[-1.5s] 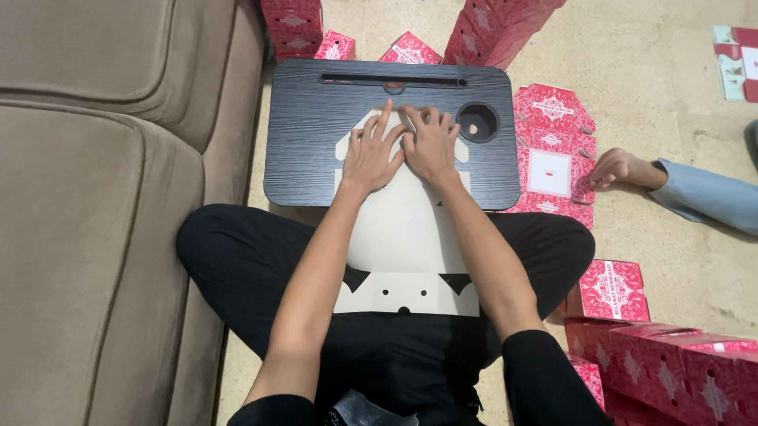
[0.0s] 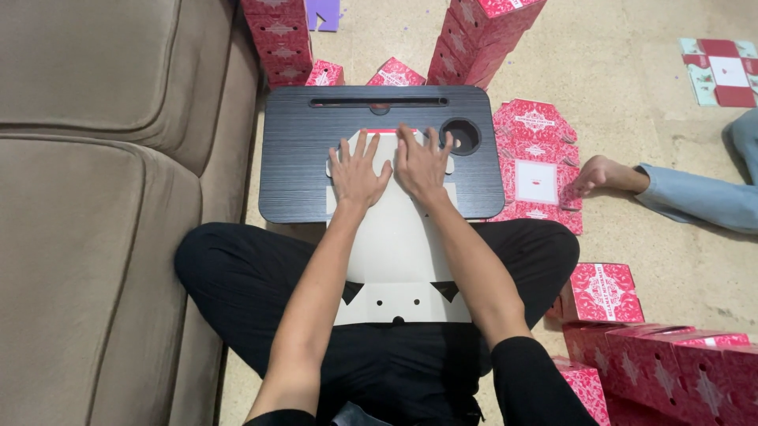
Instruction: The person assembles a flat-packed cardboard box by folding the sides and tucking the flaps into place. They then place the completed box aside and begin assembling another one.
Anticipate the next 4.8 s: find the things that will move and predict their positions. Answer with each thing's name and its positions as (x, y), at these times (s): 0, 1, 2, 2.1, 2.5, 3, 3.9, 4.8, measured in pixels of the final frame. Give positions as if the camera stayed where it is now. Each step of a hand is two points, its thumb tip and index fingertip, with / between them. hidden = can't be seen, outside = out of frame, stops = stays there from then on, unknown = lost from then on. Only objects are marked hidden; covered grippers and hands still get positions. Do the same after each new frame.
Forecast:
left hand: (389, 164)/(377, 137) (385, 164)/(373, 138) (383, 170)/(397, 145) (393, 174)/(395, 147) (412, 172)/(397, 141) (413, 171)/(395, 140) (392, 162)/(402, 144) (396, 157)/(402, 143)
right hand: (400, 143)/(398, 128) (412, 149)/(412, 133) (432, 146)/(430, 132) (429, 146)/(430, 132) (427, 145)/(427, 130) (433, 130)/(426, 120) (414, 146)/(413, 132) (410, 165)/(411, 150)

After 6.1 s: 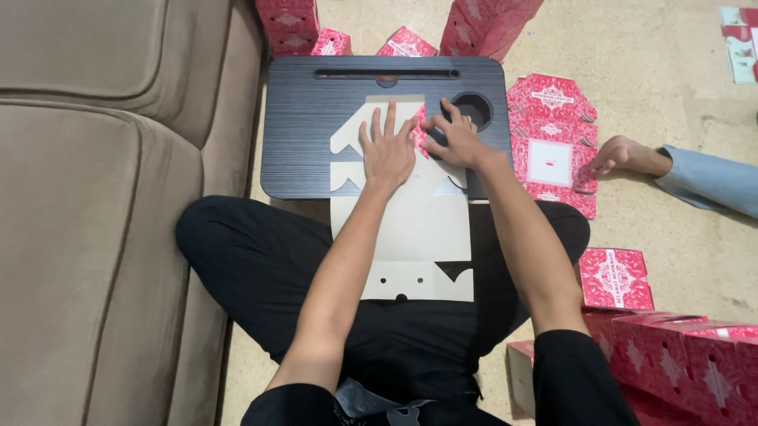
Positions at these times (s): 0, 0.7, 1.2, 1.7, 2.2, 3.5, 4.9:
left hand: (411, 134)/(417, 121) (409, 134)/(415, 120) (411, 137)/(416, 122) (411, 134)/(416, 120) (402, 118)/(388, 93) (379, 143)/(387, 138) (387, 161)/(381, 122)
right hand: (424, 146)/(429, 128) (421, 145)/(424, 125) (427, 122)/(435, 92) (423, 129)/(425, 121) (403, 187)/(400, 174) (390, 164)/(398, 129) (392, 162)/(394, 143)

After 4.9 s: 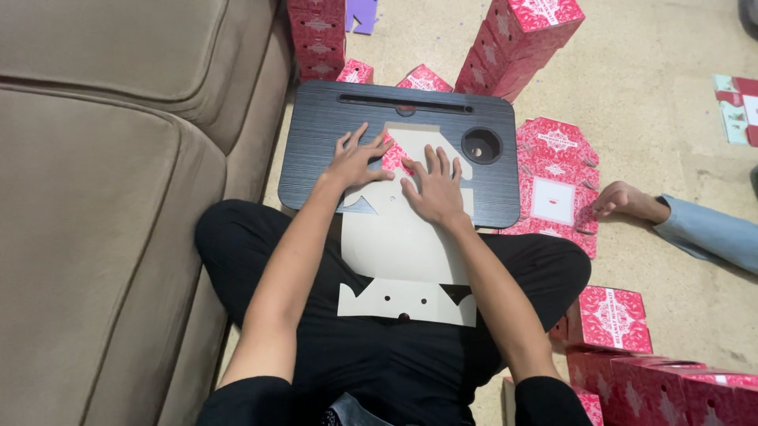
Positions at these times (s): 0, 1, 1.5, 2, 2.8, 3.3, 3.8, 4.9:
pink and white cardboard box blank: (406, 224) (410, 221) (410, 221) (410, 223) (406, 212) (407, 207) (402, 196) (401, 198)
left hand: (396, 179)/(394, 143) (392, 144)/(388, 148) (396, 185)/(394, 146) (392, 179)/(394, 149) (379, 155)/(377, 140) (378, 165)/(396, 151) (416, 184)/(418, 175) (411, 187)/(418, 175)
right hand: (402, 179)/(404, 162) (404, 178)/(408, 161) (405, 178)/(408, 160) (404, 179)/(407, 161) (442, 161)/(475, 122) (450, 180)/(435, 169) (384, 126)/(396, 90) (387, 137)/(421, 88)

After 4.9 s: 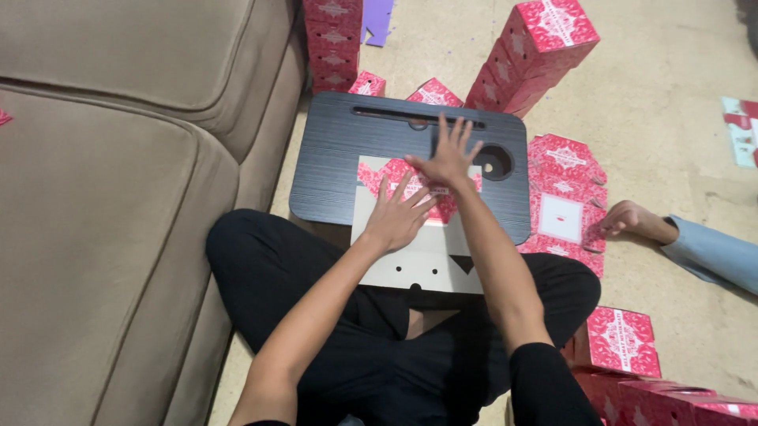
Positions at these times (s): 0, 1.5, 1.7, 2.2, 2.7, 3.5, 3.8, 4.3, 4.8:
pink and white cardboard box blank: (417, 224) (411, 208) (412, 207) (415, 209) (416, 203) (424, 209) (422, 207) stops
left hand: (430, 214)/(436, 201) (447, 209)/(438, 185) (446, 207)/(441, 187) (429, 186)/(434, 179) (424, 178)/(435, 175) (432, 166)/(417, 139) (429, 175)/(425, 156) (385, 175)/(365, 147) (412, 173)/(421, 170)
right hand: (404, 161)/(440, 112) (460, 205)/(479, 193) (458, 193)/(476, 181) (443, 167)/(456, 149) (434, 191)/(473, 137) (412, 221)/(408, 216) (417, 193)/(431, 171) (413, 192)/(432, 168) (412, 194)/(426, 159)

